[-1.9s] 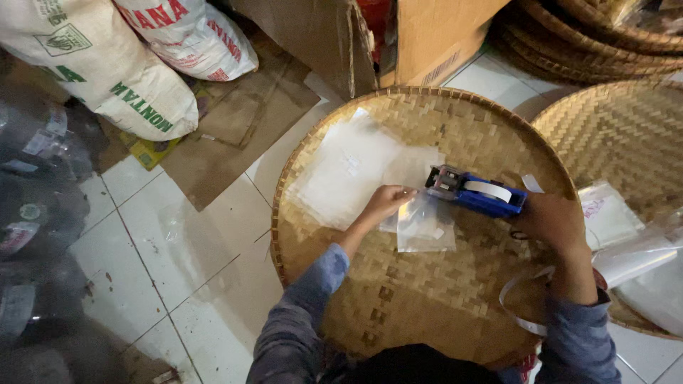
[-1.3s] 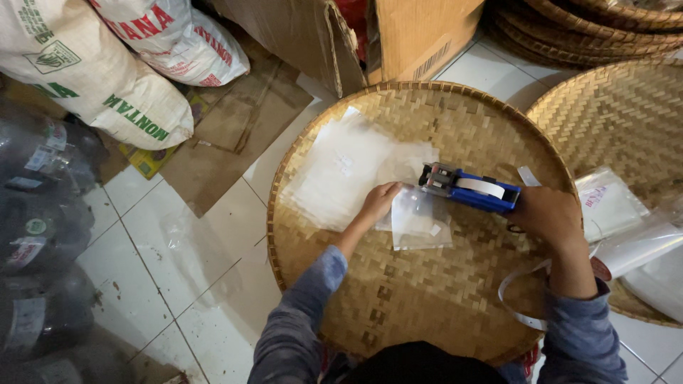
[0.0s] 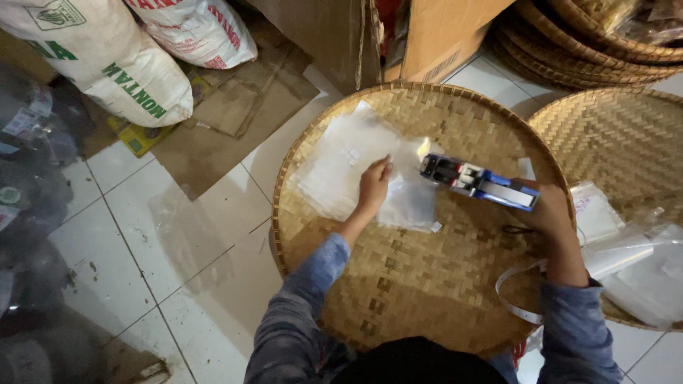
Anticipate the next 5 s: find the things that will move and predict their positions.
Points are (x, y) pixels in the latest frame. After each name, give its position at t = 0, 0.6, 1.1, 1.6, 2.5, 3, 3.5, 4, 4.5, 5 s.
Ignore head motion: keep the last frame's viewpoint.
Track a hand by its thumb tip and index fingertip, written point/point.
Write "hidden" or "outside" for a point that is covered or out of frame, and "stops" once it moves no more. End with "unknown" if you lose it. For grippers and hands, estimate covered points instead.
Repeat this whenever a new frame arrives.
blue price label gun: (478, 182) (480, 179) (454, 183) (483, 180) (472, 184) (470, 182) stops
clear plastic bag: (403, 162) (348, 156) (345, 169) hidden hidden hidden hidden hidden hidden hidden
left hand: (392, 162)/(390, 153) (330, 137)/(322, 137) (406, 177)/(394, 165) (419, 198)/(393, 176) (409, 192)/(391, 161) (403, 191)/(389, 161) (315, 345)/(452, 352) outside outside/(664, 366) outside/(654, 364)
right hand: (506, 204)/(509, 183) (498, 200)/(508, 183) (486, 198)/(491, 187) (517, 200)/(529, 187) (496, 207)/(512, 193) (496, 206)/(511, 194) (497, 207)/(517, 197) (489, 204)/(507, 188) (494, 204)/(510, 188) (495, 206)/(514, 191)

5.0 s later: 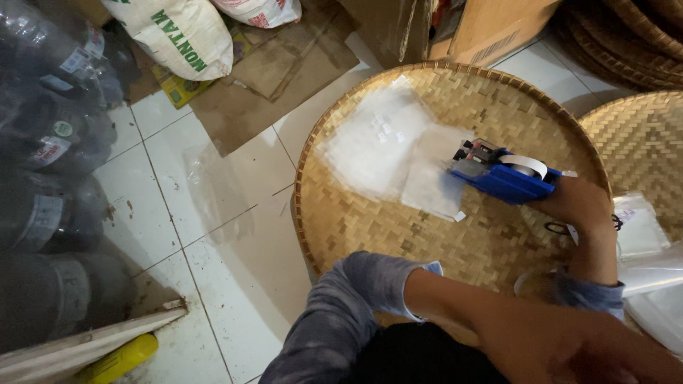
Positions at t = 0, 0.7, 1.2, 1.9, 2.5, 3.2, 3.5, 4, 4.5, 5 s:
left hand: outside outside outside outside outside/(659, 383) (434, 190)/(412, 152) (425, 174)/(411, 153) (422, 163)/(413, 170) (425, 165)/(412, 168) (427, 168)/(416, 171)
right hand: (526, 205)/(550, 193) (526, 204)/(548, 190) (524, 202)/(546, 189) (525, 206)/(547, 194) (524, 206)/(547, 195) (520, 206)/(538, 192) stops

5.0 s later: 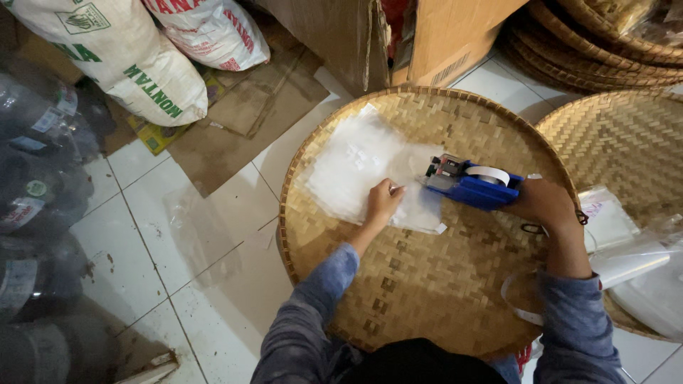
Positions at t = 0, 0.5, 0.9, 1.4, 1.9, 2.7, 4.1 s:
blue price label gun: (475, 183) (475, 183) (475, 183) (476, 180) (497, 167) (463, 184) (485, 194)
clear plastic bag: (417, 187) (417, 188) (417, 187) (418, 184) (398, 146) (361, 161) hidden
left hand: (407, 185)/(397, 190) (407, 187)/(396, 188) (408, 187)/(396, 188) (409, 182)/(399, 184) (396, 169)/(400, 168) (420, 200)/(405, 174) (409, 194)/(388, 178)
right hand: (498, 208)/(512, 192) (497, 208)/(511, 191) (497, 208)/(508, 190) (501, 206)/(513, 188) (517, 197)/(524, 174) (488, 209)/(505, 198) (509, 221)/(528, 212)

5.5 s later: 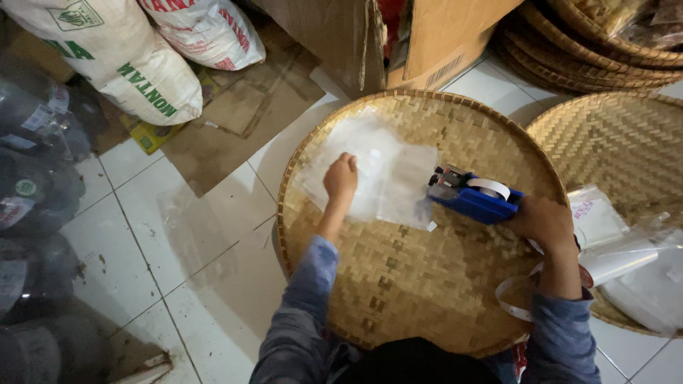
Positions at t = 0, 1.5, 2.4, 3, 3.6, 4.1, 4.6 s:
blue price label gun: (476, 196) (480, 190) (480, 181) (485, 190) (480, 193) stops
clear plastic bag: (407, 187) (418, 182) (424, 176) (420, 180) (368, 161) hidden hidden
left hand: (355, 156)/(351, 161) (414, 199)/(402, 173) (424, 198)/(405, 163) (422, 199)/(399, 169) (412, 200)/(392, 178) (423, 207)/(396, 173) (396, 181)/(391, 159)
right hand: (497, 222)/(521, 215) (500, 221)/(502, 201) (504, 208)/(504, 190) (515, 230)/(524, 223) (499, 226)/(520, 223) (499, 223)/(515, 215) (499, 229)/(511, 218)

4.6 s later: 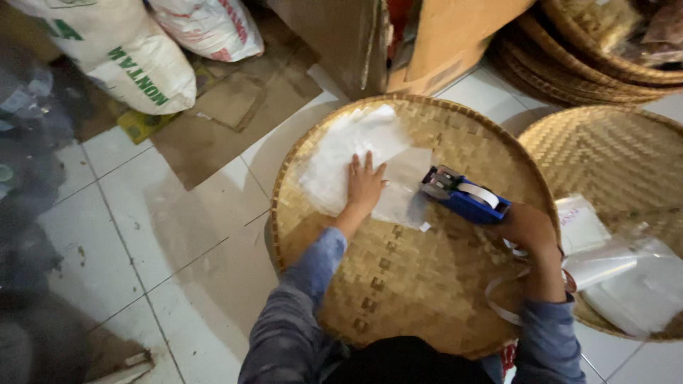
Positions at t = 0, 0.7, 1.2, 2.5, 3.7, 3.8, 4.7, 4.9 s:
blue price label gun: (466, 196) (459, 197) (462, 198) (465, 200) (466, 199) (464, 199) (481, 181) (479, 182)
clear plastic bag: (406, 188) (402, 187) (405, 187) (343, 163) (345, 167) hidden hidden hidden
clear plastic bag: hidden hidden hidden (402, 189) (419, 189) (421, 191) (411, 183) (390, 154)
left hand: (388, 182)/(384, 161) (400, 194)/(376, 169) (406, 199)/(390, 174) (373, 185)/(380, 167) (405, 191)/(397, 190) (402, 188)/(397, 191) (383, 171)/(383, 172) (380, 180)/(378, 162)
right hand: (488, 233)/(499, 223) (480, 226)/(491, 217) (480, 230)/(493, 220) (484, 234)/(498, 223) (479, 231)/(493, 217) (481, 232)/(492, 214) (496, 214)/(509, 208) (497, 216)/(506, 208)

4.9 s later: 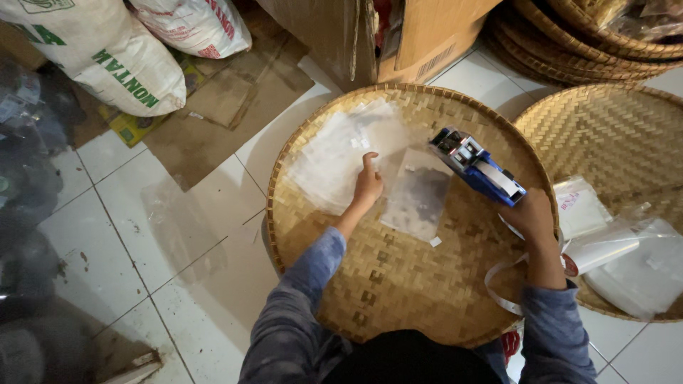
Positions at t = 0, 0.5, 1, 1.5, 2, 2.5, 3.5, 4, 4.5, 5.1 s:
blue price label gun: (478, 169) (465, 176) (462, 172) (485, 162) (439, 146) (481, 159) (474, 158) (465, 161) stops
clear plastic bag: (386, 144) (358, 150) hidden hidden hidden hidden hidden hidden hidden hidden
clear plastic bag: (416, 195) (415, 194) (426, 161) (376, 131) (350, 149) hidden hidden hidden hidden hidden
clear plastic bag: hidden hidden hidden (419, 194) (419, 194) (423, 188) (354, 161) (347, 166) (342, 160) (342, 160)
left hand: (377, 171)/(375, 153) (406, 176)/(392, 175) (405, 185)/(397, 179) (358, 141)/(364, 144) (403, 179)/(387, 162) (418, 197)/(399, 164) (378, 164)/(387, 162) (330, 157)/(344, 156) (409, 202)/(392, 166) (404, 211)/(391, 173)
right hand: (497, 201)/(506, 193) (485, 204)/(492, 188) (481, 201)/(487, 186) (499, 195)/(513, 171) (469, 161)/(474, 143) (504, 187)/(511, 162) (487, 192)/(508, 187) (482, 196)/(501, 184) (479, 197)/(498, 187) (477, 198)/(500, 194)

